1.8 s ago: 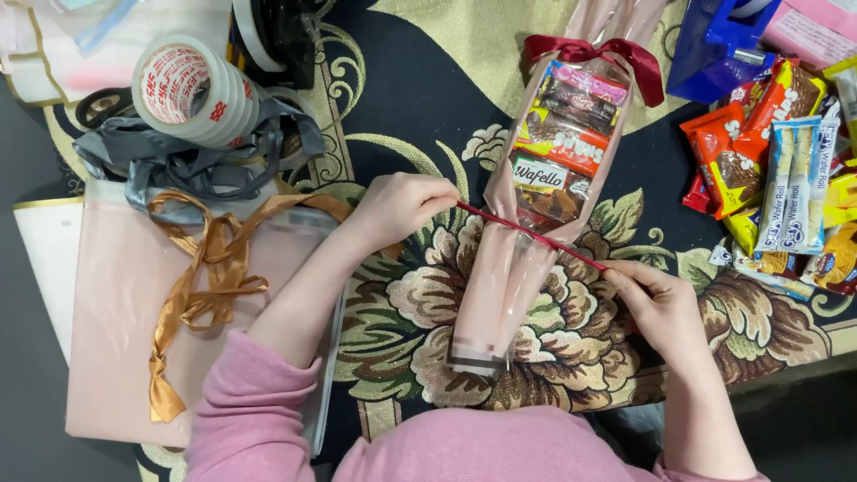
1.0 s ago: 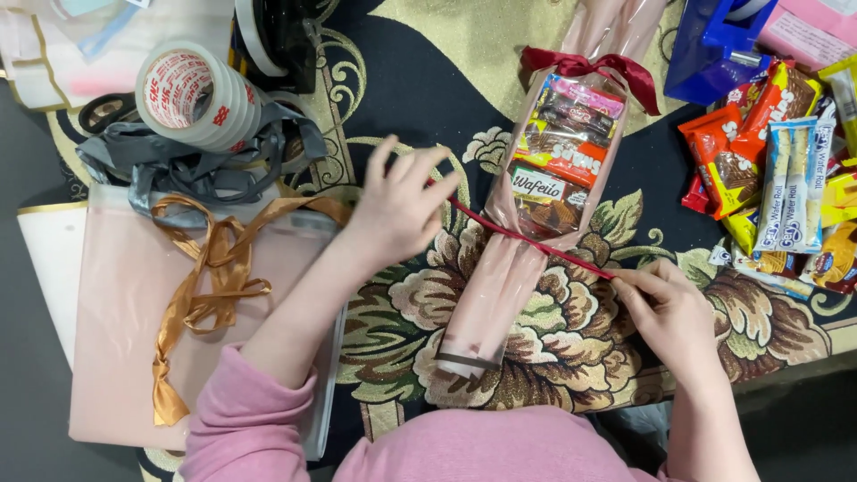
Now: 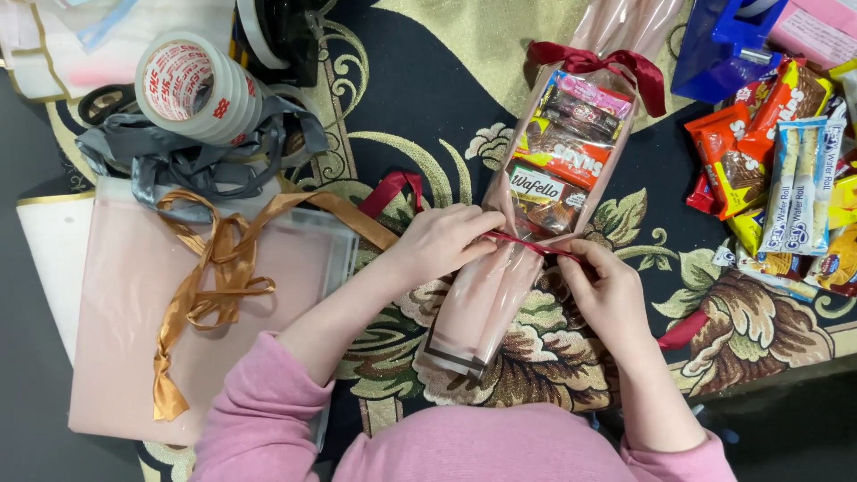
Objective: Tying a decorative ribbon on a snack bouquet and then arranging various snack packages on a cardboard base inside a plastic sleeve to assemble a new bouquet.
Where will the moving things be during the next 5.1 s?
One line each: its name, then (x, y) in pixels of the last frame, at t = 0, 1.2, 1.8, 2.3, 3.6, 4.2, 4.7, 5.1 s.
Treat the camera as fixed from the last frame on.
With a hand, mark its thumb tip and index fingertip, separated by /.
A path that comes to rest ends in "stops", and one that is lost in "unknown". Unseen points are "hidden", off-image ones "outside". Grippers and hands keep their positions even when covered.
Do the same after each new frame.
dark red satin ribbon: (528, 245) (524, 239) (528, 237) (532, 239) (550, 225) (555, 226) (558, 234) (563, 236)
left hand: (494, 246)/(502, 223) (486, 253)/(513, 216) (491, 219)/(492, 220) (481, 214)/(475, 225) (548, 234)/(559, 229) (550, 214)/(559, 218) (550, 231)/(562, 226) (549, 232)/(563, 227)
right hand: (558, 259)/(556, 248) (556, 264)/(533, 230) (570, 259)/(562, 259) (586, 268)/(579, 272) (554, 231)/(552, 222) (561, 229)/(564, 218) (550, 241)/(567, 230) (563, 236)/(556, 232)

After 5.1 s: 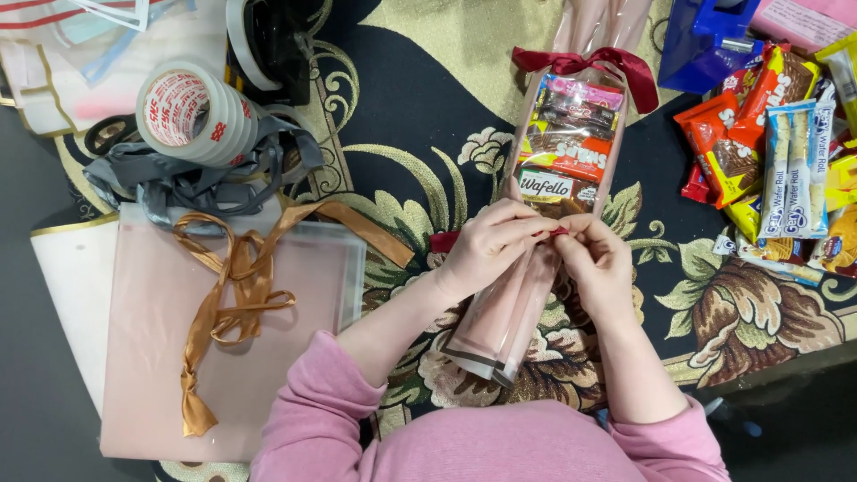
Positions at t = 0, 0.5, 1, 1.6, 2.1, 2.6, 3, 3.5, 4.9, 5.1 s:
pink-wrapped snack bouquet: (565, 157) (563, 156) (560, 158) (566, 154) (586, 115) (531, 169) (526, 175) (526, 183) (524, 193) (525, 192)
dark red satin ribbon: (554, 233) (557, 239) (553, 244) (516, 277) stops
dark red satin ribbon: (581, 63) (581, 63) (581, 63) (581, 63) (581, 63) (581, 63) (581, 63) (581, 63) (581, 63) (546, 87)
left hand: (543, 230)/(557, 224) (527, 231)/(537, 227) (497, 230)/(492, 229) (518, 163)/(515, 138) (516, 126)/(529, 90) (488, 91)/(497, 80) (483, 91)/(482, 53) (484, 96)/(494, 68) (501, 84)/(510, 83) (504, 81)/(518, 76)
right hand: (559, 233)/(552, 229) (589, 231)/(590, 232) (622, 249)/(619, 254) (611, 190)/(604, 181) (712, 63)/(628, 23) (622, 66)/(569, 58) (621, 75)/(587, 66) (612, 74)/(598, 82) (585, 93)/(577, 91) (581, 107)/(572, 109)

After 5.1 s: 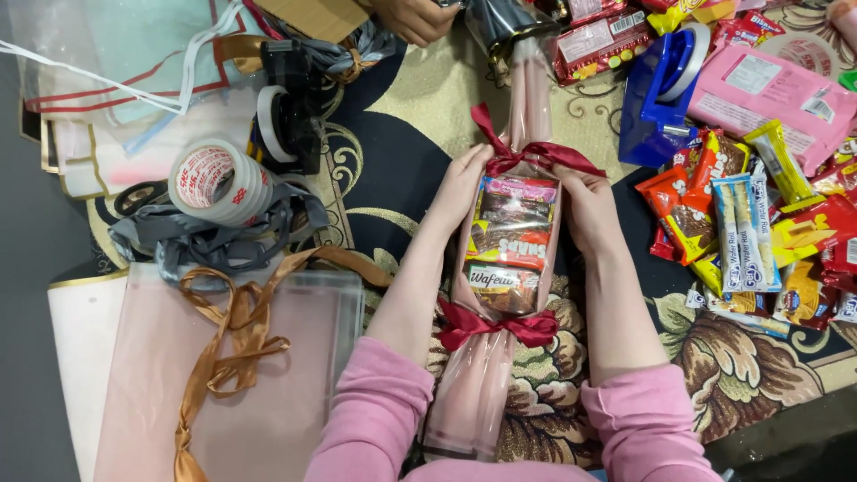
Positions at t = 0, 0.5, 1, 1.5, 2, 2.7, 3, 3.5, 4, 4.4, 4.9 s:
dark red satin ribbon: (521, 157) (537, 153) (538, 148) (543, 156) (548, 153) (546, 142) (518, 132) (443, 165) (537, 144) (551, 133) (542, 160)
left hand: (486, 152)/(498, 148) (519, 187)/(508, 153) (510, 167)/(518, 154) (525, 165)/(527, 160) (535, 151)/(548, 146) (521, 147)/(525, 157) (519, 152)/(530, 154) (539, 151)/(542, 153) (534, 153)/(543, 144) (537, 145)/(543, 158) (527, 150)/(547, 101)
right hand: (552, 172)/(545, 175) (564, 144)/(556, 143) (632, 104)/(691, 48) (552, 147)/(550, 165) (565, 161)/(556, 148) (555, 161)/(561, 165) (511, 166)/(514, 181) (462, 139)/(430, 114) (547, 155)/(546, 137) (606, 120)/(598, 130) (570, 178)/(558, 162)

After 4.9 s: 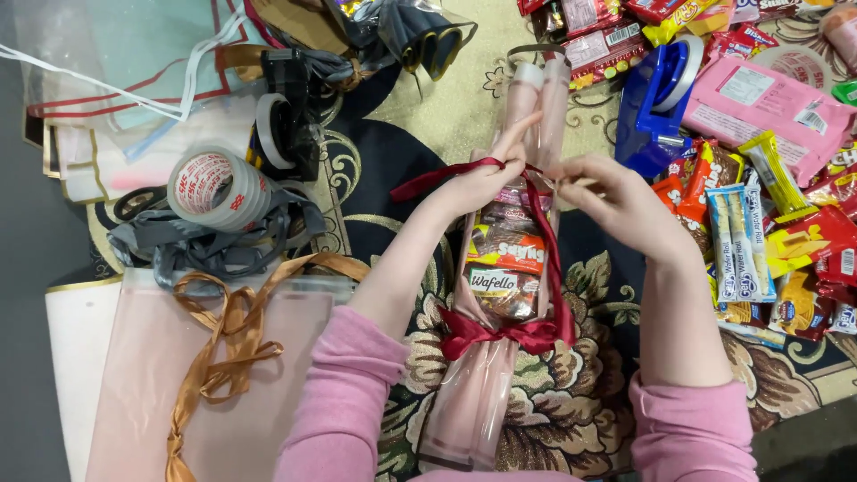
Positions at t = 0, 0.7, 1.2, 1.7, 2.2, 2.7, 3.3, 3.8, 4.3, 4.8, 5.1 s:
dark red satin ribbon: (530, 175) (529, 169) (528, 164) (535, 170) (534, 170) (544, 173) (536, 188) (535, 186) (521, 187) (519, 190) (534, 190)
left hand: (519, 164)/(539, 116) (521, 159)/(535, 99) (521, 159)/(527, 104) (475, 163)/(488, 140) (469, 172)/(478, 180) (506, 168)/(504, 172) (462, 171)/(454, 180) (453, 184)/(492, 178) (461, 182)/(473, 180) (469, 188)/(466, 195) (515, 162)/(520, 174)
right hand: (560, 193)/(549, 177) (538, 180)/(533, 169) (534, 167)/(533, 166) (591, 174)/(591, 171) (575, 198)/(578, 190) (594, 180)/(583, 174) (627, 213)/(627, 208) (598, 213)/(598, 193) (565, 196)/(562, 197) (569, 210)/(563, 211) (578, 205)/(572, 210)

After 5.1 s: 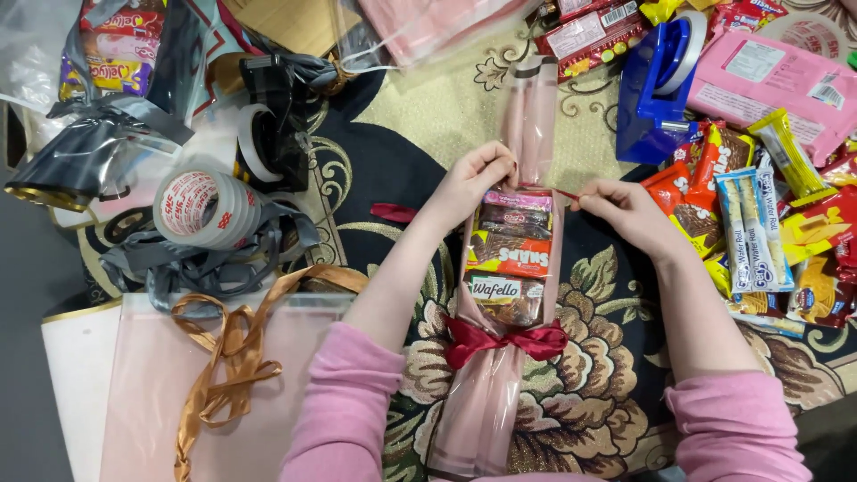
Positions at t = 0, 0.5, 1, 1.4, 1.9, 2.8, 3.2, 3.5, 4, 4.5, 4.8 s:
dark red satin ribbon: (533, 187) (531, 160) (529, 158) (528, 153) (529, 154) (523, 158) (522, 158) (521, 160) (531, 160) (535, 169) (537, 167)
left hand: (511, 160)/(516, 173) (517, 157)/(525, 159) (521, 160)/(526, 154) (519, 156)/(526, 150) (522, 162)/(528, 152) (526, 163)/(529, 162) (524, 158)/(529, 163) (517, 149)/(524, 151) (529, 163)/(533, 152) (531, 169)/(537, 170) (529, 167)/(534, 164)
right hand: (580, 200)/(573, 205) (540, 156)/(532, 155) (538, 166)/(535, 154) (534, 161)/(533, 149) (533, 158)/(533, 151) (526, 163)/(529, 151) (531, 160)/(532, 157) (529, 165)/(531, 163) (534, 175)/(537, 167) (535, 170)/(537, 166) (543, 167)/(537, 165)

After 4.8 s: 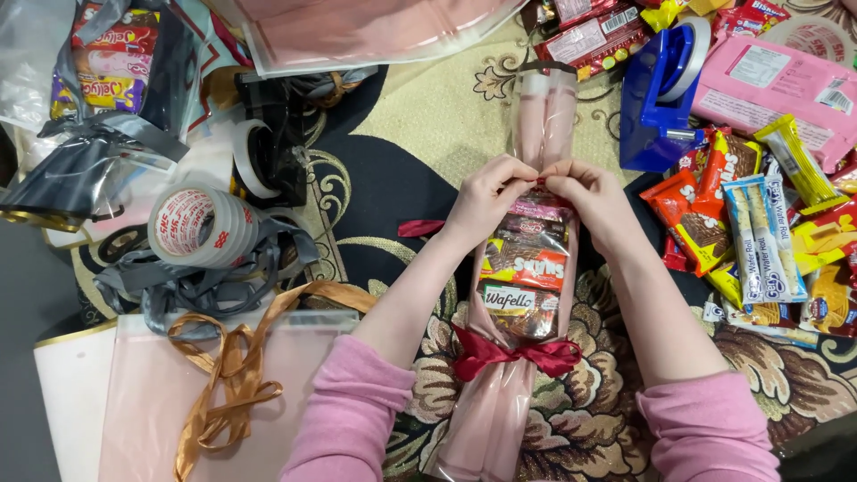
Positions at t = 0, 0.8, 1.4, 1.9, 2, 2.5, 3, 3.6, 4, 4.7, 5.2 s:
left hand: (532, 182)/(536, 179) (503, 180)/(500, 177) (500, 183)/(503, 180) (501, 184)/(501, 182) (502, 183)/(500, 182) (474, 156)/(478, 142) (467, 166)/(477, 198) (507, 186)/(507, 182) (500, 180)/(500, 177) (501, 179)/(487, 181) (490, 161)/(493, 174)
right hand: (546, 182)/(540, 179) (589, 172)/(587, 175) (582, 169)/(570, 176) (570, 181)/(586, 207) (573, 179)/(588, 208) (581, 177)/(595, 186) (575, 179)/(577, 169) (576, 186)/(573, 188) (580, 181)/(585, 206) (576, 179)/(578, 182) (563, 200)/(563, 182)

